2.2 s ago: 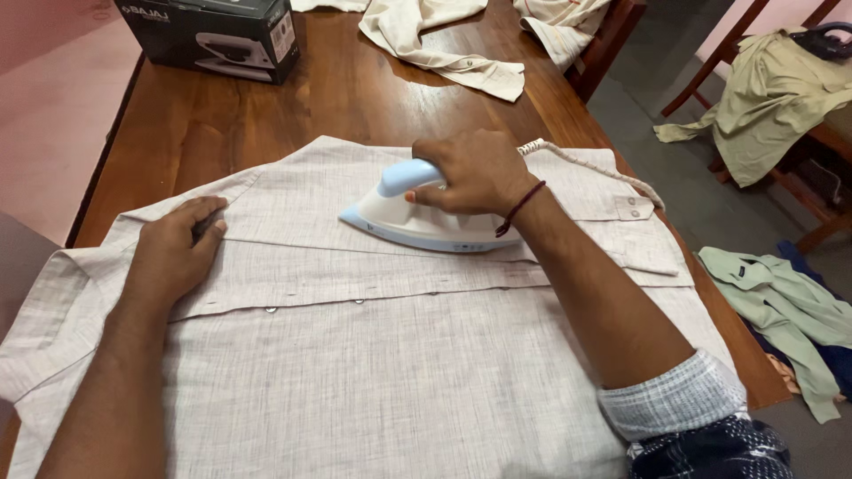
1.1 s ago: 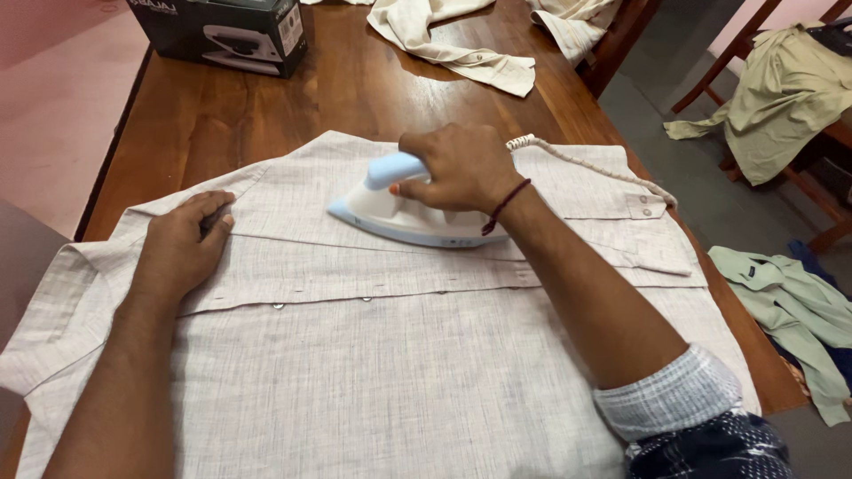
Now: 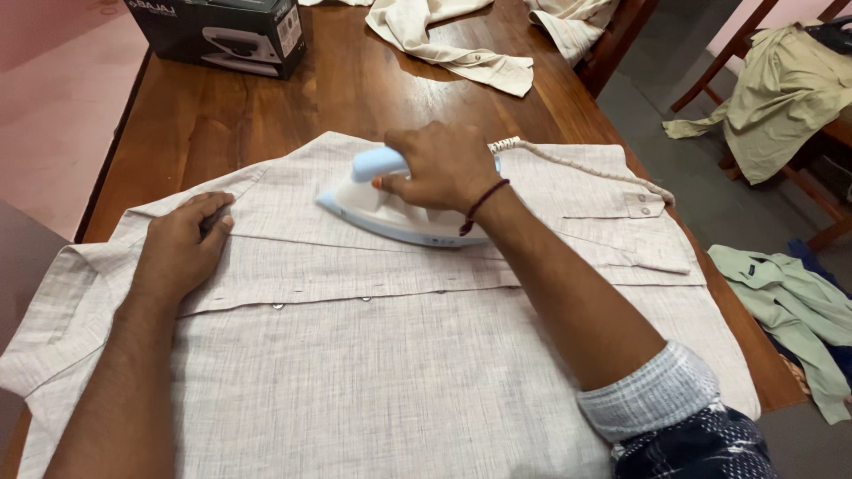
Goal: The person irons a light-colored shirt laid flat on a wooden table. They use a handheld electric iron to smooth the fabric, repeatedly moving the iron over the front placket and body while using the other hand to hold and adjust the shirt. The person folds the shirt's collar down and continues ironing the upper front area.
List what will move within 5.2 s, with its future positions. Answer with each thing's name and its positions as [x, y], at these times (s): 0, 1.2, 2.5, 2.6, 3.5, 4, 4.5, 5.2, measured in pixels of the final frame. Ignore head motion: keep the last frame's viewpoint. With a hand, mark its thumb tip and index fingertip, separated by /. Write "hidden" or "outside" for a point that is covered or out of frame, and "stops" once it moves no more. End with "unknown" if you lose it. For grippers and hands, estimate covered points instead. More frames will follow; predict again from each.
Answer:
white and blue electric iron: [403, 205] [392, 205] [434, 182] [440, 180] [504, 175] [541, 176] [574, 178] [577, 173]
right hand: [380, 189]/[399, 160] [367, 187]/[387, 157] [415, 167]/[430, 142] [422, 166]/[435, 140] [486, 157]/[503, 133] [529, 159]/[546, 132] [564, 156]/[580, 133] [564, 148]/[580, 121]

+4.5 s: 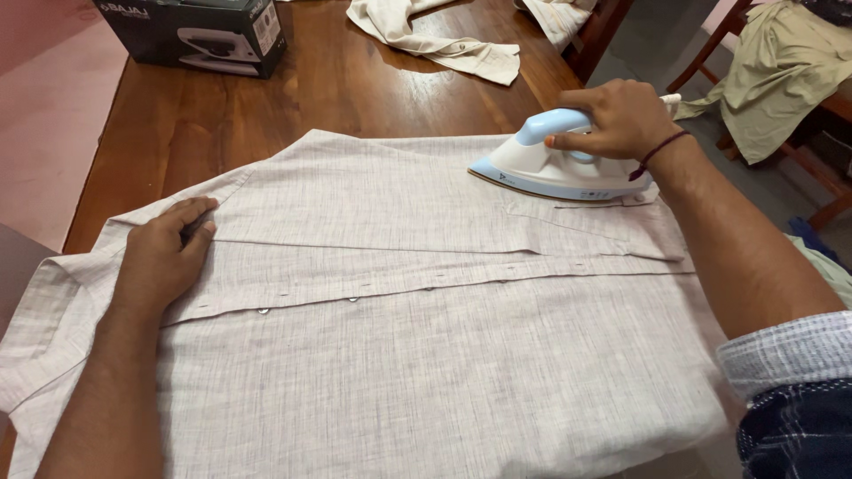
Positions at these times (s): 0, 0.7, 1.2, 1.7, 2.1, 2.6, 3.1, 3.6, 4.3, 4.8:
white and blue electric iron: [559, 165] [563, 160] [473, 180] [455, 237] [475, 238] [515, 238] [572, 241] [536, 285] [531, 344] [538, 344]
left hand: [213, 225]/[213, 202] [212, 224]/[212, 202] [216, 221]/[218, 199] [218, 220]/[219, 198] [216, 221]/[215, 200] [218, 220]/[218, 198] [217, 218]/[216, 198] [213, 219]/[215, 198] [220, 224]/[220, 200] [207, 242]/[230, 207]
right hand: [548, 143]/[564, 119] [548, 135]/[564, 107] [458, 164]/[471, 136] [435, 216]/[451, 192] [456, 215]/[477, 192] [497, 214]/[515, 194] [553, 209]/[570, 193] [590, 270]/[578, 231] [629, 322]/[565, 278] [671, 314]/[582, 294]

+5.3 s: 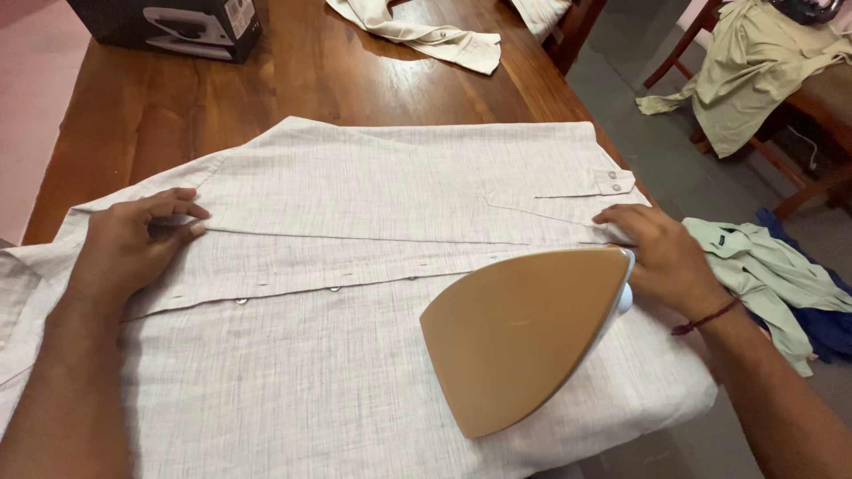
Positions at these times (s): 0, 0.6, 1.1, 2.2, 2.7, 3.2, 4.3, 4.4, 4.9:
light grey button-up shirt: [362, 297] [366, 295] [369, 294] [375, 288] [380, 288] [378, 290] [378, 294] stops
left hand: [203, 232]/[200, 214] [192, 234]/[186, 217] [202, 214]/[190, 193] [141, 116]/[142, 127] [411, 203]/[413, 168] [340, 158]/[338, 144] [358, 160]/[360, 152] [351, 143]/[354, 139] [365, 136]/[368, 122]
right hand: [595, 256]/[601, 222] [638, 235]/[631, 207] [630, 207]/[623, 189] [648, 137]/[640, 156] [616, 181]/[613, 180] [629, 173]/[618, 165] [488, 186]/[482, 172] [486, 184]/[482, 167] [494, 165]/[497, 136]

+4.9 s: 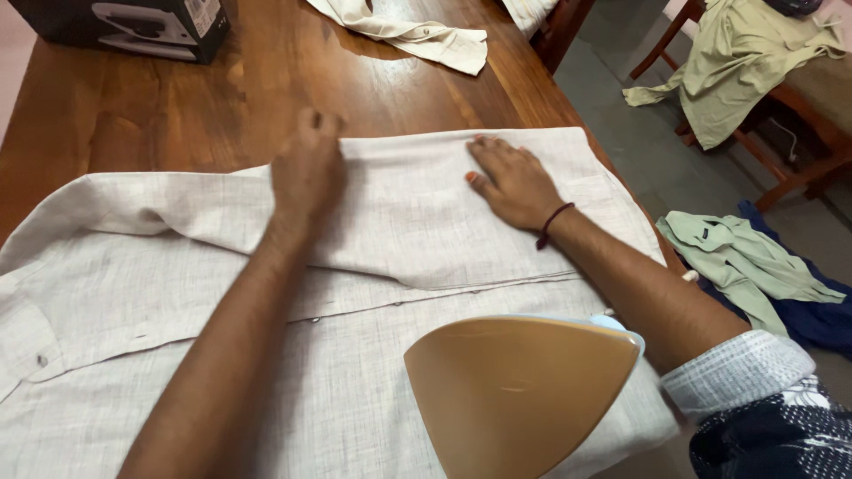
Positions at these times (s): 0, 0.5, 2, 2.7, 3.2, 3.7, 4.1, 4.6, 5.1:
white and blue electric iron: [516, 392] [516, 392] [513, 356] [405, 225] [400, 225] [420, 221] [469, 213] [492, 243] [479, 208]
left hand: [333, 147]/[336, 131] [342, 183]/[344, 154] [309, 232]/[299, 202] [269, 232]/[256, 177] [278, 231]/[275, 189] [282, 230]/[293, 210] stops
right hand: [471, 176]/[474, 144] [501, 160]/[515, 130] [563, 371]/[539, 304] [416, 203]/[409, 162] [390, 205]/[389, 161] [412, 202]/[410, 161] [460, 189]/[463, 151] [491, 231]/[473, 184] [466, 179]/[475, 141]

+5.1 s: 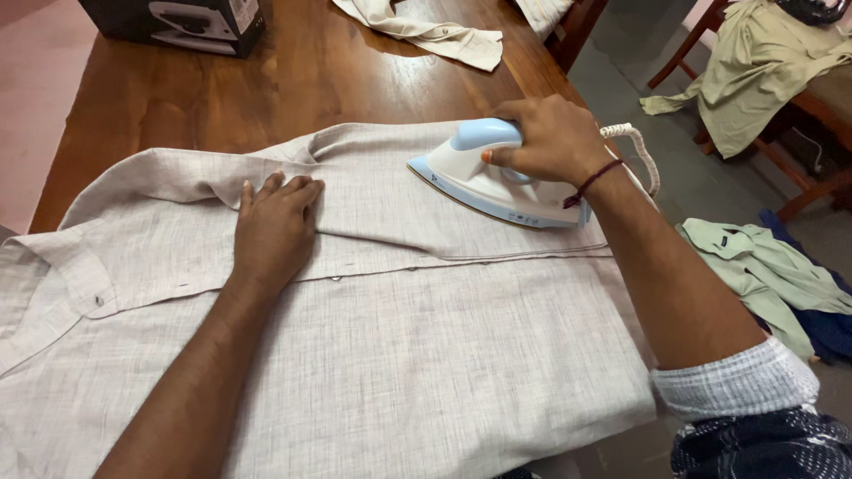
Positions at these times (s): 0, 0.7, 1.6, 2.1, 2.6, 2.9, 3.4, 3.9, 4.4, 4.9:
white and blue electric iron: [499, 182] [500, 171] [514, 160] [525, 155] [533, 162] [538, 162] [491, 199] [522, 218] [561, 214] [543, 188]
right hand: [486, 160]/[496, 125] [483, 140]/[504, 121] [505, 145]/[510, 104] [520, 146]/[522, 102] [529, 154]/[524, 112] [536, 152]/[529, 111] [487, 181]/[481, 146] [517, 210]/[506, 165] [562, 208]/[548, 164] [522, 159]/[542, 129]

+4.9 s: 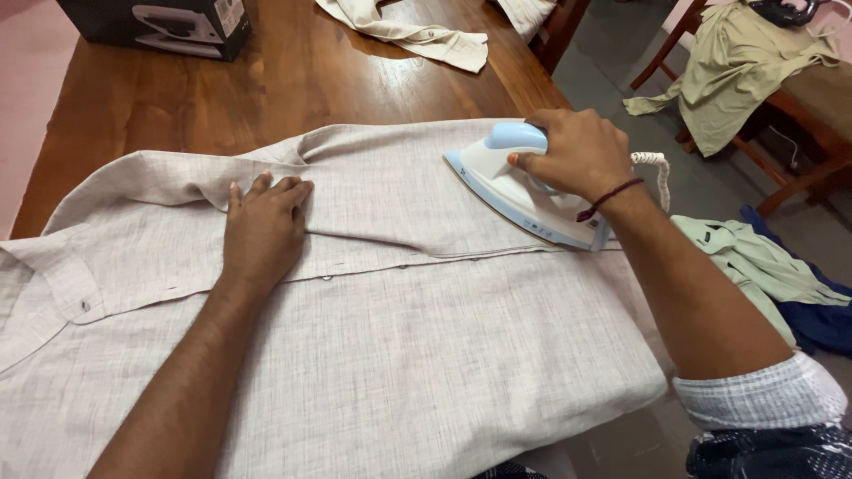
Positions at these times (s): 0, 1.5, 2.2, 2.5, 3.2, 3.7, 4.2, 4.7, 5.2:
white and blue electric iron: [528, 190] [522, 178] [517, 169] [515, 164] [509, 166] [509, 160] [508, 159] [534, 90] [547, 115]
left hand: [299, 205]/[309, 185] [296, 205]/[308, 184] [297, 202]/[306, 184] [296, 203]/[306, 183] [293, 201]/[305, 183] [290, 193]/[304, 175] [288, 188]/[300, 172] [287, 202]/[284, 181] [269, 250]/[256, 217]
right hand: [508, 162]/[526, 133] [510, 165]/[518, 127] [500, 148]/[516, 120] [498, 143]/[516, 113] [499, 147]/[512, 110] [498, 142]/[510, 100] [497, 141]/[508, 102] [577, 76]/[568, 56] [642, 106]/[579, 120]

